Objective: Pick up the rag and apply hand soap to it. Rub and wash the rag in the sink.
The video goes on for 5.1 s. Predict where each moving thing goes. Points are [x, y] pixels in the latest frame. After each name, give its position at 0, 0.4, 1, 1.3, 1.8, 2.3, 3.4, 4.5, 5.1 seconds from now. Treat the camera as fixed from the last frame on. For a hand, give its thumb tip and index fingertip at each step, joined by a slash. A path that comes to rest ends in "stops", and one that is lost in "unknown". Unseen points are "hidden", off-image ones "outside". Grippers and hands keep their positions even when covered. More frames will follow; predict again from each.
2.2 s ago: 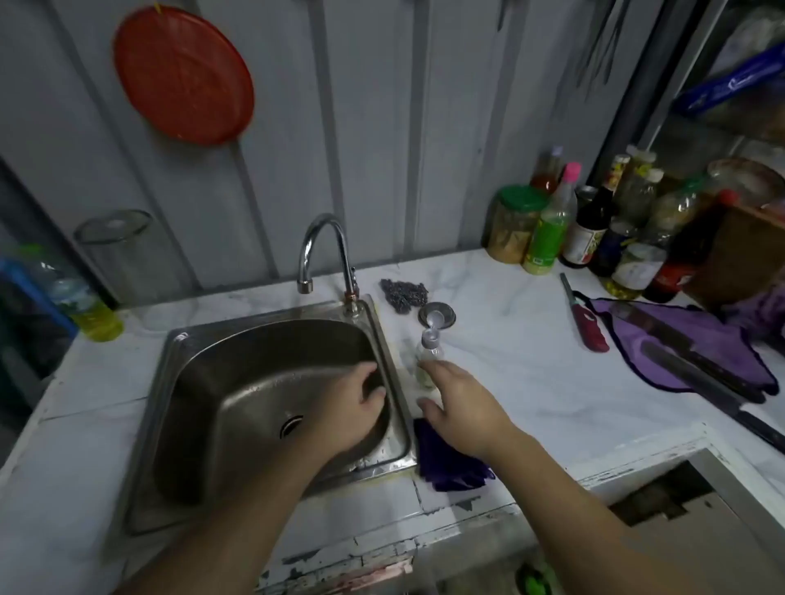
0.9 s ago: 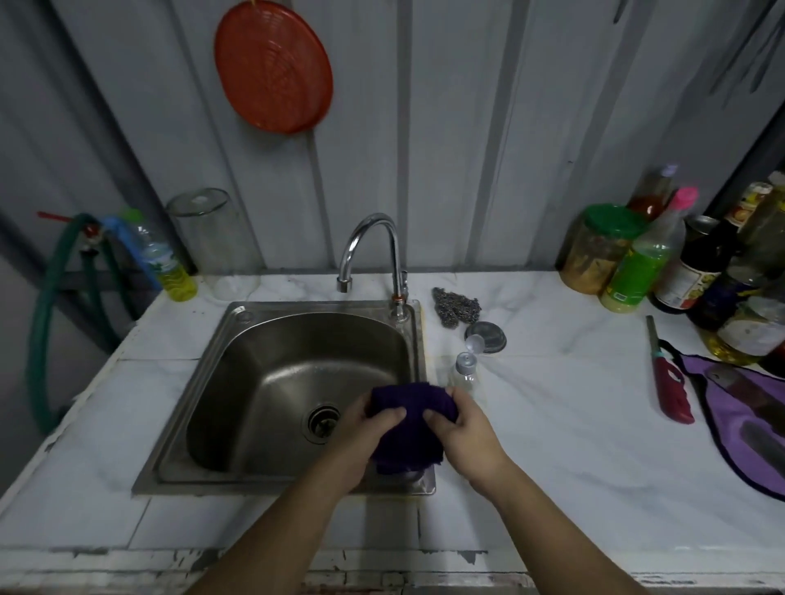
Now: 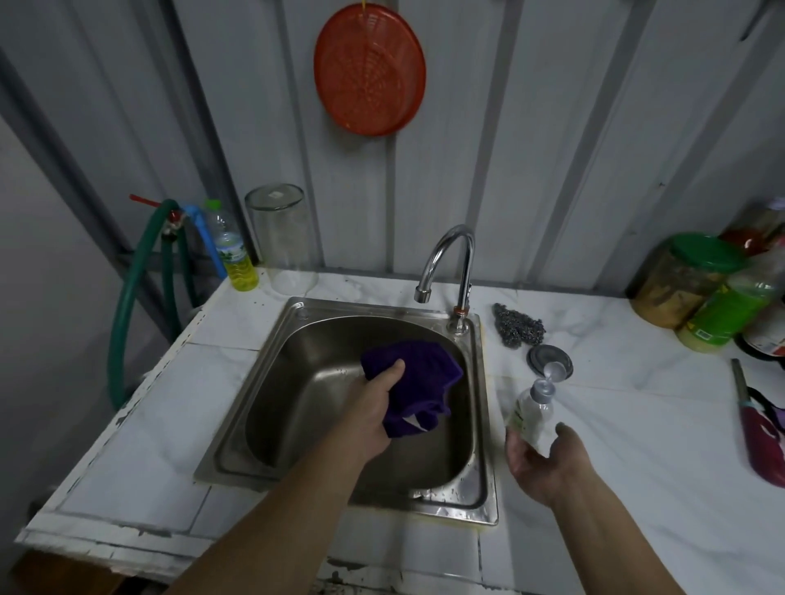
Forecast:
dark purple rag: [415, 384] [419, 371] [398, 372] [395, 371] [398, 368] [395, 367] [432, 372] [373, 333] [368, 369]
small clear flip-cap soap bottle: [531, 413] [521, 407] [461, 286] [440, 280] [440, 279] [456, 292] [533, 416] [519, 409] [519, 409]
left hand: [408, 365]/[413, 367] [413, 355]/[416, 358] [387, 348]/[404, 355] [385, 345]/[403, 354] [391, 340]/[406, 350] [393, 342]/[403, 351] [439, 367]/[435, 362] [381, 330]/[392, 350] [372, 326]/[380, 336]
right hand: [552, 417]/[515, 428] [513, 396]/[501, 399] [444, 300]/[457, 295] [423, 299]/[439, 281] [425, 300]/[439, 278] [443, 299]/[448, 297] [543, 411]/[512, 415] [370, 321]/[374, 347] [372, 312]/[375, 341]

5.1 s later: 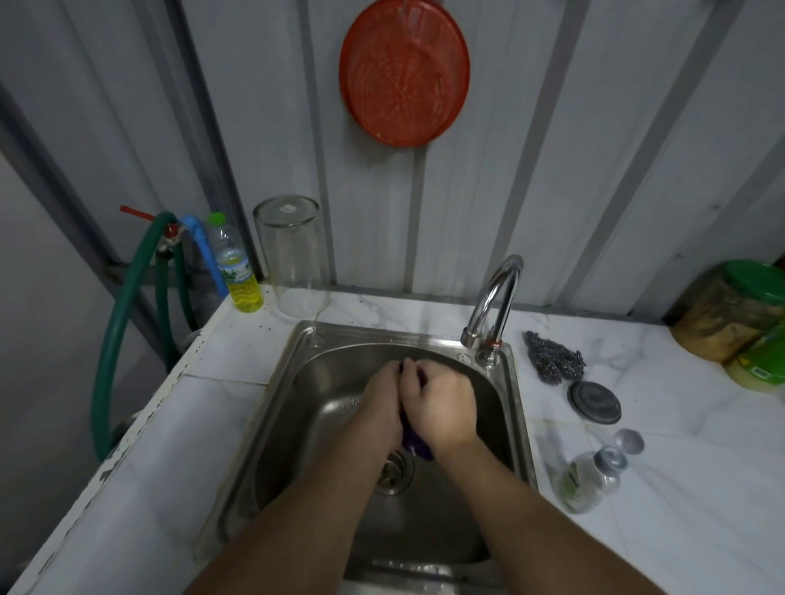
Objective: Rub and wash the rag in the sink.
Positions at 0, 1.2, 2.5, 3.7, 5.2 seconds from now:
dark purple rag: [415, 436] [436, 421] [430, 435] [424, 411] [406, 415]
left hand: [406, 369]/[418, 384] [422, 365]/[433, 387] [414, 366]/[432, 394] [405, 345]/[430, 376] [405, 360]/[414, 368]
right hand: [411, 359]/[412, 390] [432, 355]/[428, 394] [441, 370]/[430, 393] [428, 342]/[410, 375] [417, 372]/[404, 402]

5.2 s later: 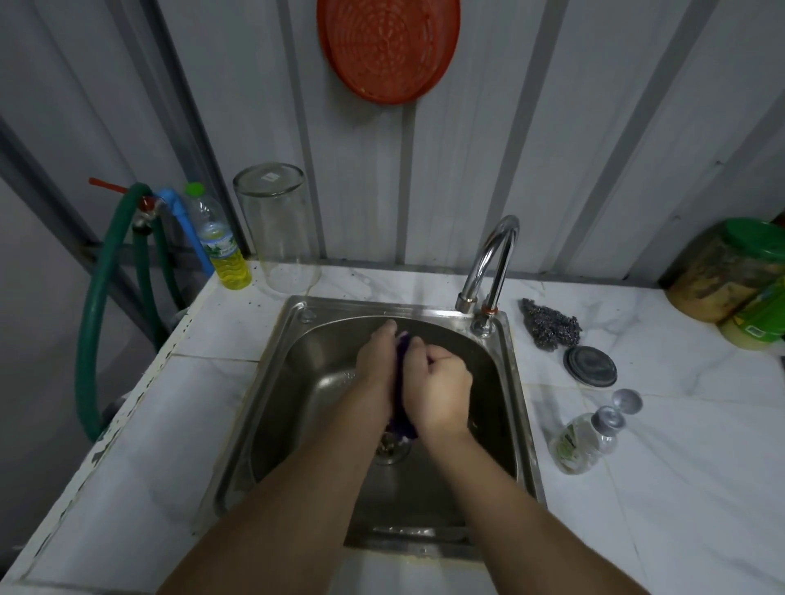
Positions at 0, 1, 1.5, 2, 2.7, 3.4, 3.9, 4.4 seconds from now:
dark purple rag: [401, 386] [415, 388] [400, 376] [399, 352] [429, 395] [406, 367] [412, 397] [417, 386]
left hand: [399, 331]/[408, 338] [414, 334]/[420, 349] [403, 331]/[409, 350] [405, 333]/[412, 349] [417, 374]/[424, 370] [409, 343]/[417, 354] [408, 344]/[418, 356] [405, 325]/[425, 346]
right hand: [411, 342]/[399, 373] [436, 326]/[421, 349] [421, 342]/[407, 371] [422, 338]/[411, 368] [468, 324]/[456, 352] [414, 352]/[405, 384] [433, 333]/[421, 357] [455, 330]/[438, 357]

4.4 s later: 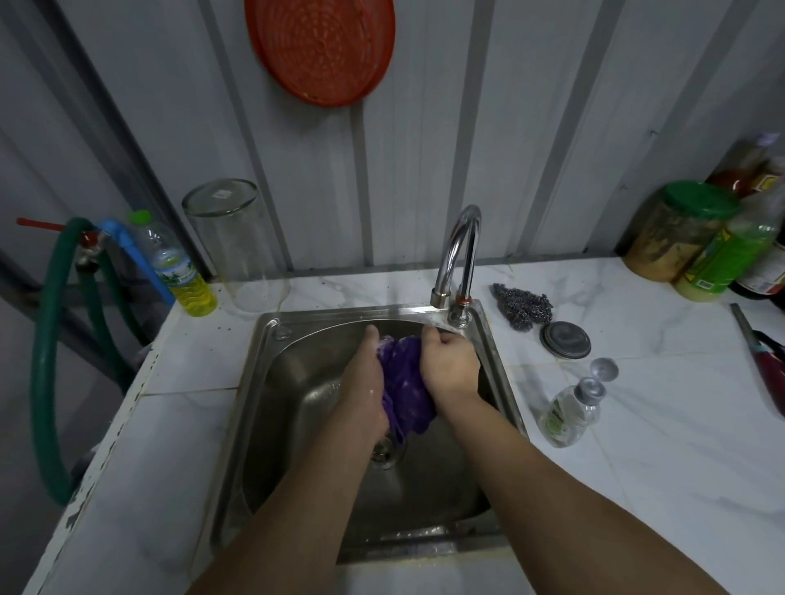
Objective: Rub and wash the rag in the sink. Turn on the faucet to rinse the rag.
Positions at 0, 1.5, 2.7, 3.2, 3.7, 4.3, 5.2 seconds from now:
dark purple rag: [404, 385] [443, 355] [442, 351] [433, 353] [431, 357] [413, 350] [416, 371]
left hand: [383, 327]/[406, 343] [438, 323]/[436, 328] [425, 322]/[434, 326] [417, 324]/[424, 329] [415, 326]/[421, 334] [412, 335]/[419, 339] [390, 322]/[396, 346]
right hand: [433, 323]/[420, 353] [516, 273]/[510, 270] [486, 272]/[479, 278] [489, 274]/[485, 278] [502, 264]/[493, 260] [398, 354]/[405, 325] [428, 344]/[420, 342]

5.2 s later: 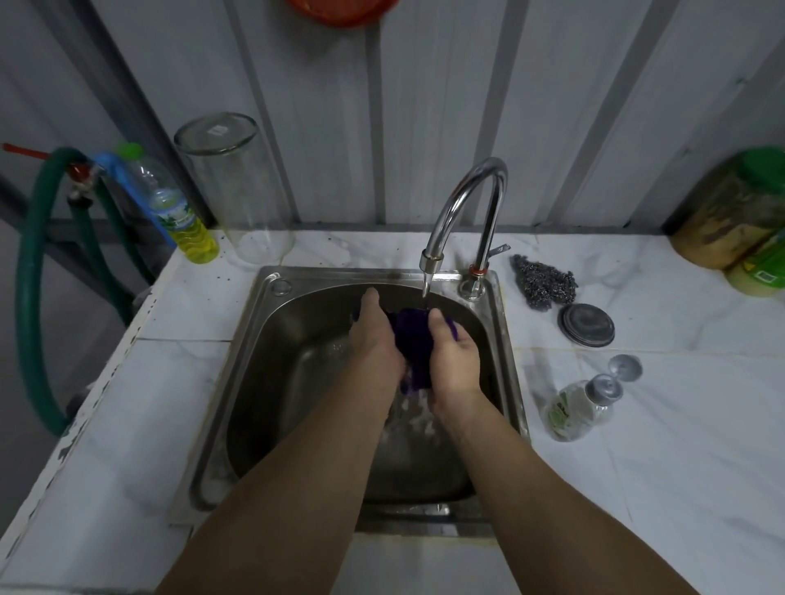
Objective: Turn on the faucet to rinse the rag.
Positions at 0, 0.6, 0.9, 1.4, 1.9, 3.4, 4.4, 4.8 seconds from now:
dark purple rag: [412, 346] [425, 367] [410, 333] [435, 346] [431, 311] [430, 304] [414, 316] [429, 328]
left hand: [389, 290]/[395, 315] [415, 311]/[424, 327] [387, 291]/[398, 300] [420, 309]/[435, 318] [415, 299]/[432, 310] [428, 295]/[428, 301] [379, 270]/[413, 283] [402, 287]/[418, 302]
right hand: [427, 318]/[419, 315] [429, 304]/[419, 320] [435, 311]/[424, 311] [438, 293]/[433, 311] [414, 290]/[408, 311] [418, 301]/[443, 296] [423, 310]/[425, 299] [444, 307]/[446, 299]

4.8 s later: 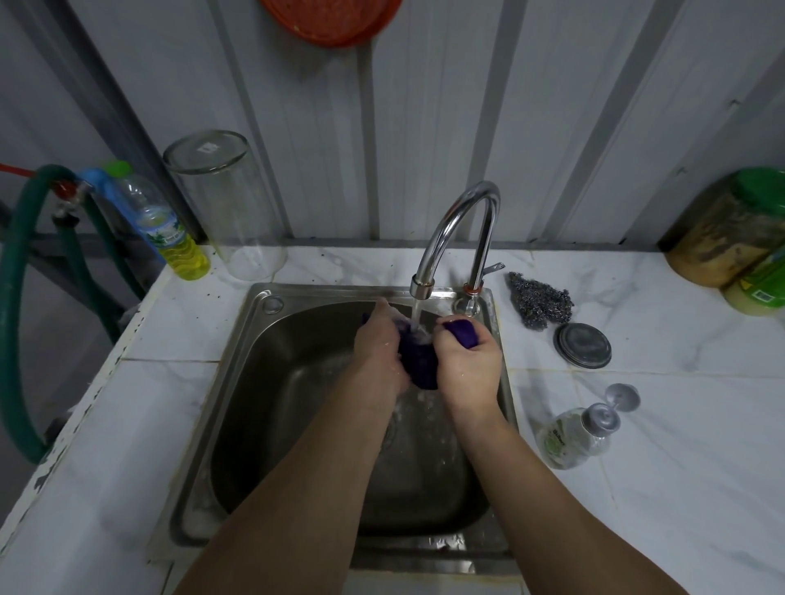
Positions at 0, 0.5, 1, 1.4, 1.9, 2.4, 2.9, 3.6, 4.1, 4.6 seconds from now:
dark purple rag: [421, 352] [400, 335] [409, 349] [415, 350] [399, 343] [416, 343] [414, 331] [412, 336] [412, 348] [427, 317]
left hand: [394, 308]/[410, 325] [354, 295]/[372, 299] [387, 300]/[393, 317] [406, 314]/[427, 326] [403, 315]/[415, 332] [405, 316]/[411, 314] [381, 315]/[395, 322] [398, 322]/[378, 327] [367, 300]/[390, 324] [392, 307]/[397, 302]
right hand: [436, 331]/[438, 324] [423, 349]/[424, 328] [421, 317]/[421, 319] [414, 301]/[411, 323] [407, 310]/[398, 337] [395, 329]/[401, 339] [431, 311]/[427, 319] [424, 318]/[425, 317] [435, 301]/[425, 320] [418, 313]/[432, 293]

